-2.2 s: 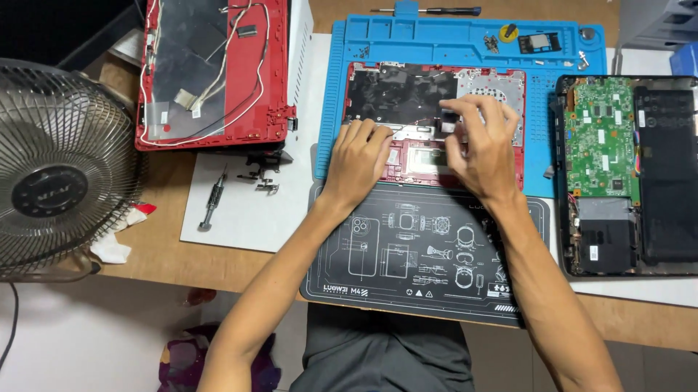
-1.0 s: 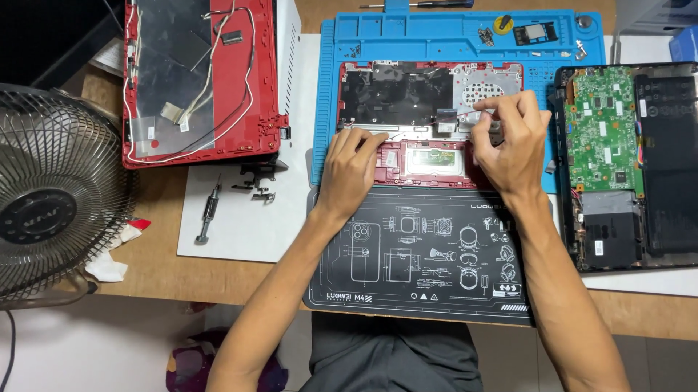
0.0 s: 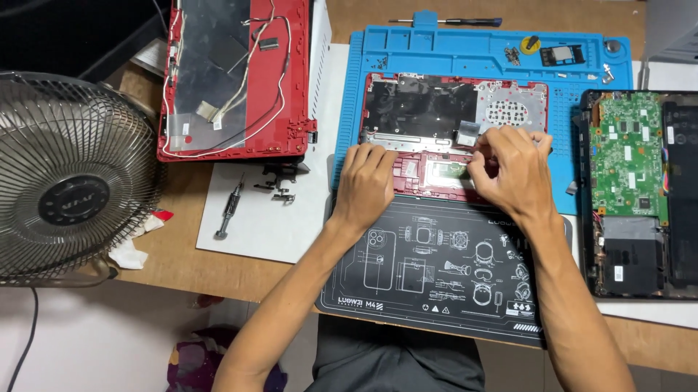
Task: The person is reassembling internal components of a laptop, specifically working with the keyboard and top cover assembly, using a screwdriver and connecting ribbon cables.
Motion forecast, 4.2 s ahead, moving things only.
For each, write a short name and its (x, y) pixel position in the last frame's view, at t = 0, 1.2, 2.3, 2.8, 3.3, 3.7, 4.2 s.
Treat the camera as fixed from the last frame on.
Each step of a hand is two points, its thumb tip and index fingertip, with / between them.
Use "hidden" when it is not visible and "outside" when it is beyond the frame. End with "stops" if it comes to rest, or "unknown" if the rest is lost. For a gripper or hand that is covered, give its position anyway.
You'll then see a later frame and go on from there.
black speaker module with wire: (492, 166) (529, 174) stops
left hand: (384, 162)/(396, 158) (368, 154)/(386, 140) (388, 170)/(409, 161) (390, 170)/(410, 160) (393, 170)/(412, 161) (400, 172)/(418, 157) (402, 171)/(419, 156)
right hand: (476, 157)/(481, 154) (433, 154)/(441, 156) (431, 157)/(441, 157) (433, 149)/(442, 151) (439, 148)/(448, 150) stops

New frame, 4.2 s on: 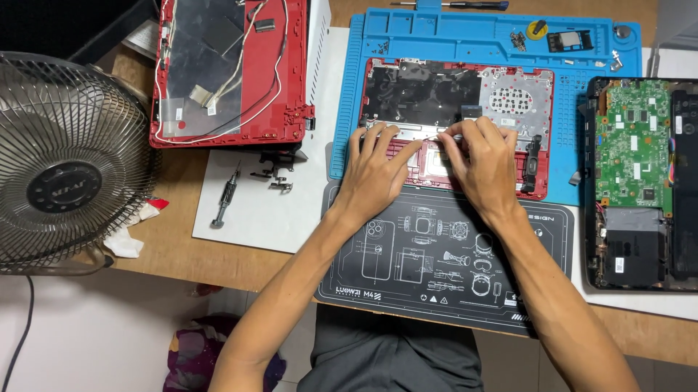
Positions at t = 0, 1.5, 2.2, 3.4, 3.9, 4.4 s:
left hand: (402, 160)/(419, 144) (417, 160)/(424, 141) (415, 157)/(419, 145) (412, 160)/(429, 143) (416, 161)/(435, 144) (424, 159)/(446, 144)
right hand: (440, 135)/(449, 138) (439, 137)/(445, 138) (442, 141)/(448, 142) (447, 145)/(449, 143) (463, 144)/(465, 141) (472, 144)/(474, 141)

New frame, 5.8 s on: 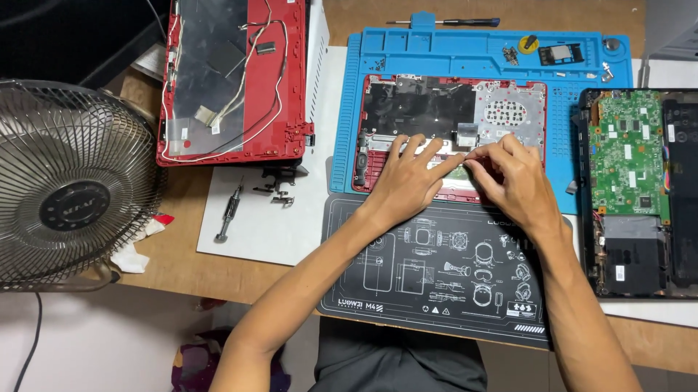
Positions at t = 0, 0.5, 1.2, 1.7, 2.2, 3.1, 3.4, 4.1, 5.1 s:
right hand: (470, 165)/(472, 159) (468, 166)/(472, 164) (470, 162)/(474, 159) (471, 158)/(475, 156) (474, 159)/(477, 156) (483, 153)/(489, 152) (486, 156)/(492, 155) (488, 157)/(492, 156) (488, 162)/(491, 160)

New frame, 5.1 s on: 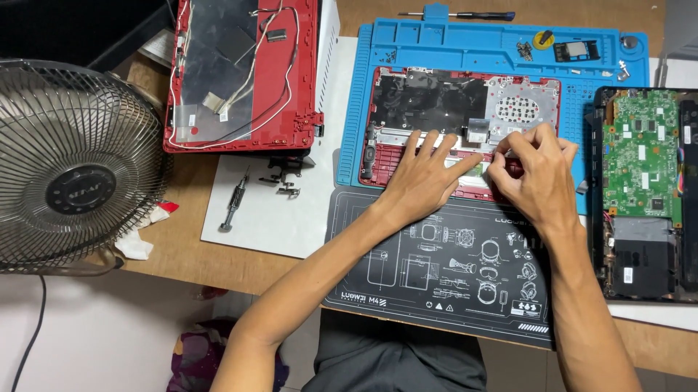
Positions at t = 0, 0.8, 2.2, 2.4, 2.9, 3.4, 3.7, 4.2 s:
red laptop keyboard top cover: (462, 136) (462, 136) (462, 136) (462, 136) (459, 135) (450, 134) (439, 135) (438, 134)
left hand: (456, 174)/(477, 154) (460, 177)/(479, 154) (482, 212)/(480, 155) (481, 206)/(479, 155) (480, 201)/(478, 154) (475, 200)/(467, 154) (474, 200)/(464, 151) (462, 177)/(458, 155)
right hand: (499, 158)/(501, 156) (499, 156)/(502, 155) (510, 133)/(544, 123) (509, 135)/(544, 125) (497, 140)/(531, 139) (491, 138)/(522, 140) (501, 137)/(521, 134) (488, 145)/(505, 139)

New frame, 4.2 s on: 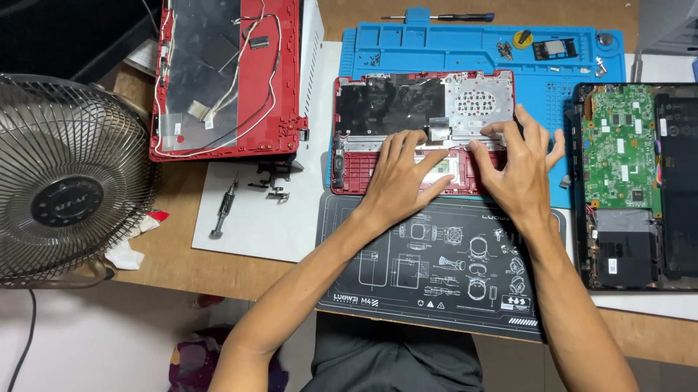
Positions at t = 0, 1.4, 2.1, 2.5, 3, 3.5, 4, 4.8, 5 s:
left hand: (447, 176)/(442, 155) (422, 169)/(447, 154) (424, 171)/(453, 153) (426, 171)/(453, 153) (427, 170)/(455, 152) (429, 169)/(455, 150) (429, 170)/(455, 150) (419, 160)/(436, 147) (422, 162)/(441, 149)
right hand: (472, 144)/(488, 137) (469, 149)/(476, 148) (469, 147)/(475, 146) (466, 147)/(473, 147) (470, 149)/(474, 149) (471, 149)/(478, 148) stops

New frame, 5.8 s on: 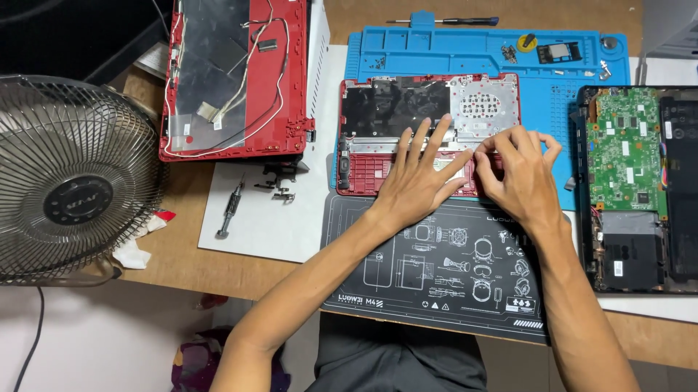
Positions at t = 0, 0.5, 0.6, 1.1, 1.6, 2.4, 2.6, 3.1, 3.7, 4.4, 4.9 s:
black speaker module with wire: hidden hidden hidden (506, 174) (506, 174) (532, 156) (531, 152) (531, 159) (524, 161) stops
right hand: (478, 155)/(483, 155) (496, 141)/(500, 139) (507, 137)/(513, 134) (515, 138)/(522, 139) (527, 140)/(526, 135) (525, 133)/(526, 129) (520, 135)/(529, 132) (517, 127)/(528, 123) (516, 159)/(535, 127) (518, 164)/(528, 150) (510, 158)/(521, 152)

